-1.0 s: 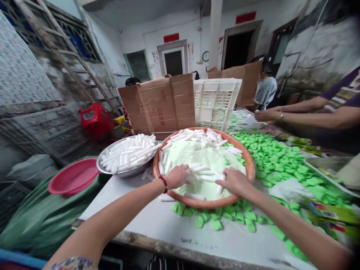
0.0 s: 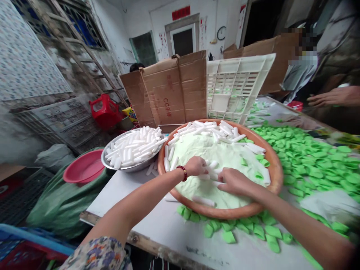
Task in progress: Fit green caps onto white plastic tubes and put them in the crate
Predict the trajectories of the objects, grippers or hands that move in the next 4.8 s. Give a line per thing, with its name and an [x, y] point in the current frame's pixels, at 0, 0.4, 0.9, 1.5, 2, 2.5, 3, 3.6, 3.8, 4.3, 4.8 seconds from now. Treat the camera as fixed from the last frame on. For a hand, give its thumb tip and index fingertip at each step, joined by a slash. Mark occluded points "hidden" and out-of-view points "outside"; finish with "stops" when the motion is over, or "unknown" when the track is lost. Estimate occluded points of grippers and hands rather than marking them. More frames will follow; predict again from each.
bunch of white plastic tubes: hidden hidden hidden hidden hidden hidden [203, 145] [202, 147] [199, 152] [192, 158] [199, 165]
left hand: [207, 174]/[205, 171] [196, 163]/[191, 161] [195, 167]/[193, 168] [194, 170]/[192, 170] unknown
right hand: [220, 186]/[221, 186] [226, 167]/[229, 167] [220, 162]/[222, 164] [227, 168]/[230, 169] [210, 163]/[213, 164] [207, 162]/[210, 164] [206, 143]/[209, 145] [210, 157]/[208, 143] [209, 152]/[207, 144] [282, 206]/[272, 197] [286, 243]/[278, 242]

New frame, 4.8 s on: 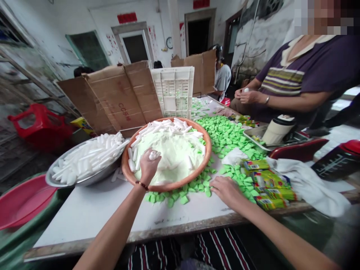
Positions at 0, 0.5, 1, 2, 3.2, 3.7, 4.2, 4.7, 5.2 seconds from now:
bunch of white plastic tubes: [154, 155] [200, 196] [202, 196] [203, 197] [204, 200] [206, 200] [207, 201] [198, 201] [196, 206]
green plastic cap: hidden hidden hidden hidden hidden [207, 194] [208, 195] [198, 196] [199, 201]
green plastic cap: hidden hidden hidden hidden hidden hidden hidden [213, 187] [205, 199]
left hand: [161, 156]/[158, 153] [210, 203]/[207, 201] [207, 200]/[206, 201] [206, 204]/[207, 202] [207, 205]/[212, 201] [205, 208]/[210, 202] [207, 205]/[210, 201] [208, 207]/[203, 200] [209, 211]/[207, 205]
right hand: [213, 187]/[211, 190] [212, 188]/[209, 188] [205, 188]/[204, 191] [221, 167]/[219, 164] [205, 193]/[203, 197] [206, 175]/[208, 179] [210, 146]/[214, 147] [213, 190]/[213, 186] [206, 200]/[205, 200]

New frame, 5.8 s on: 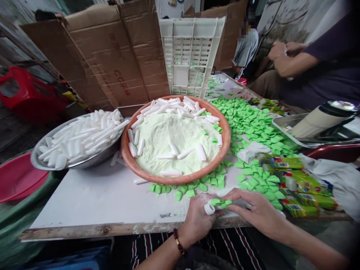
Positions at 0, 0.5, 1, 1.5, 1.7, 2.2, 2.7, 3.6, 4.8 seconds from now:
bunch of white plastic tubes: [211, 207] [208, 203] [209, 202] [212, 207] [212, 208] [210, 210] [236, 196] [209, 210] [202, 204]
green plastic cap: [214, 202] [211, 197] [213, 195] [217, 202] [215, 202] [212, 203] [239, 190] [208, 202] [200, 195]
green plastic cap: [226, 203] [220, 198] [222, 195] [226, 203] hidden hidden hidden hidden hidden
green plastic cap: hidden hidden [239, 182] [234, 195] [217, 202] [223, 203] [246, 197] [215, 205] [207, 197]
left hand: [223, 211]/[224, 205] [221, 209]/[219, 198] [223, 209]/[219, 203] [225, 214]/[224, 203] [223, 214]/[224, 206] [216, 210]/[220, 202] [226, 197]/[231, 195] [214, 207]/[213, 204] [210, 207]/[209, 199]
right hand: [224, 203]/[221, 201] [247, 170]/[245, 171] [240, 184]/[235, 176] [237, 198]/[229, 192] [223, 205]/[219, 203] [231, 202]/[222, 194] [260, 204]/[256, 193] [234, 194]/[230, 200] [234, 190]/[233, 189]

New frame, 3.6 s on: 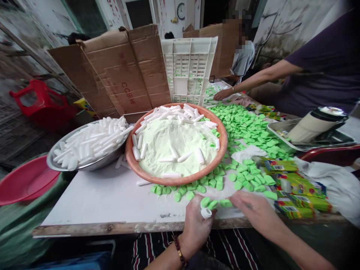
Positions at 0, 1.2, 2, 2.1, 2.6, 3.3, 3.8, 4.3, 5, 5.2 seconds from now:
bunch of white plastic tubes: [206, 210] [200, 204] [199, 205] [199, 204] [198, 205] [197, 204] [205, 211] [198, 207] [189, 208] [190, 207]
green plastic cap: [205, 202] [198, 195] [197, 198] [197, 197] [196, 197] [196, 197] [204, 204] [197, 200] [188, 201] [189, 199]
green plastic cap: [213, 205] [205, 197] [204, 199] [204, 198] [203, 199] [202, 199] [211, 207] [204, 203] [195, 202] [196, 197]
left hand: [211, 207]/[210, 204] [207, 207]/[206, 199] [206, 205]/[206, 196] [207, 205]/[207, 196] [205, 205]/[204, 199] [206, 205]/[206, 198] [208, 209]/[209, 210] [204, 206]/[204, 201] [194, 207]/[193, 205] [194, 208]/[195, 198]
right hand: [230, 194]/[227, 201] [229, 190]/[229, 190] [236, 158]/[235, 154] [237, 159]/[236, 154] [237, 157]/[234, 154] [230, 190]/[224, 182] [225, 207]/[214, 203] [225, 199]/[217, 194] [205, 189]/[204, 189] [203, 190]/[203, 190]

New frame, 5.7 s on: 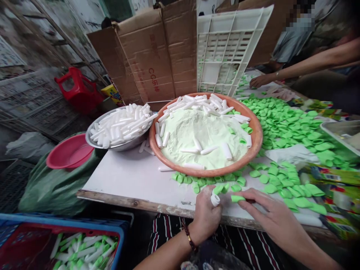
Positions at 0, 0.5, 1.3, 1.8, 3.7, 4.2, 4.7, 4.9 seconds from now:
bunch of white plastic tubes: [215, 198] [222, 199] [218, 197] [228, 196] [76, 238] hidden hidden hidden
green plastic cap: [217, 190] [223, 192] [217, 191] [227, 188] [63, 239] hidden hidden hidden
green plastic cap: [237, 199] [225, 201] [218, 201] [230, 197] [70, 246] hidden hidden hidden
left hand: [219, 201]/[222, 191] [217, 205]/[220, 193] [216, 202]/[221, 189] [225, 202]/[229, 188] [99, 235]/[90, 231] unknown
right hand: [238, 202]/[233, 197] [224, 200]/[230, 210] [245, 178]/[243, 182] [262, 186]/[260, 183] unknown

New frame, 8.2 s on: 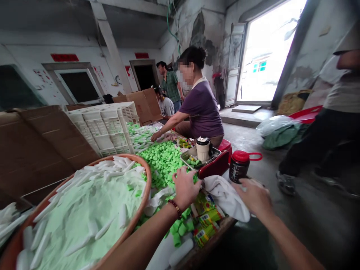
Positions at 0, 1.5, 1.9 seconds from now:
left hand: [201, 180]/[197, 173] [195, 187]/[193, 186] [195, 187]/[193, 189]
right hand: [233, 182]/[238, 181] [240, 180]/[245, 185] unknown

